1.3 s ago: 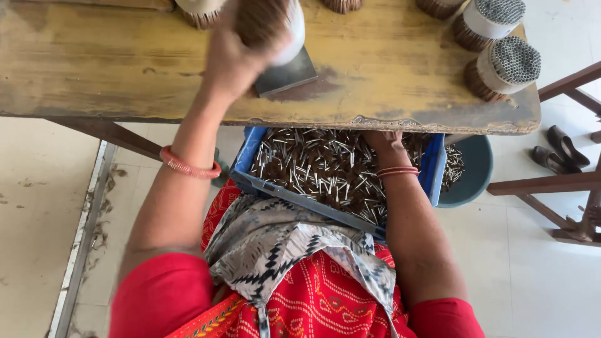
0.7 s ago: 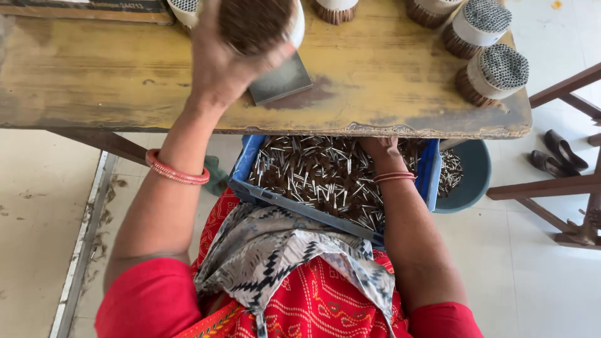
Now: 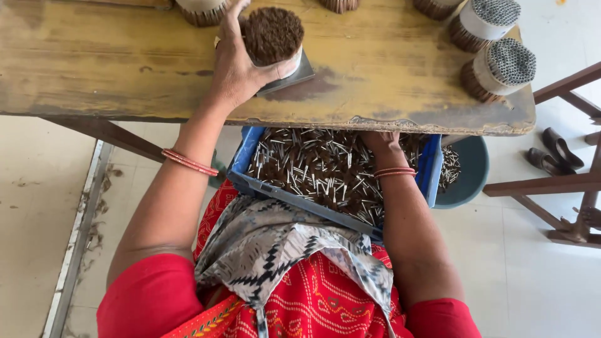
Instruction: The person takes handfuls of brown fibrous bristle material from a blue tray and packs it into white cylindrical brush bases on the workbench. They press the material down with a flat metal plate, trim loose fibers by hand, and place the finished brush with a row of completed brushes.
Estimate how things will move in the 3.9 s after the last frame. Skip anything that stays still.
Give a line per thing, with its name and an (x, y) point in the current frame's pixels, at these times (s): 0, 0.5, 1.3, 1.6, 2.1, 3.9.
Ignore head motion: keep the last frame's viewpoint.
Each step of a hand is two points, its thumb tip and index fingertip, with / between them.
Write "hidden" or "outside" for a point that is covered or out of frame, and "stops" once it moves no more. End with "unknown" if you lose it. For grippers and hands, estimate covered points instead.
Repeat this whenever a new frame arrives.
brown bristle bundle in white cylindrical band: (274, 42) (271, 40) (270, 41) (275, 50) (270, 55) outside
left hand: (292, 65)/(247, 4) (287, 59)/(252, 14) (293, 70)/(250, 12) (297, 81)/(265, 17) (290, 84)/(252, 18) outside

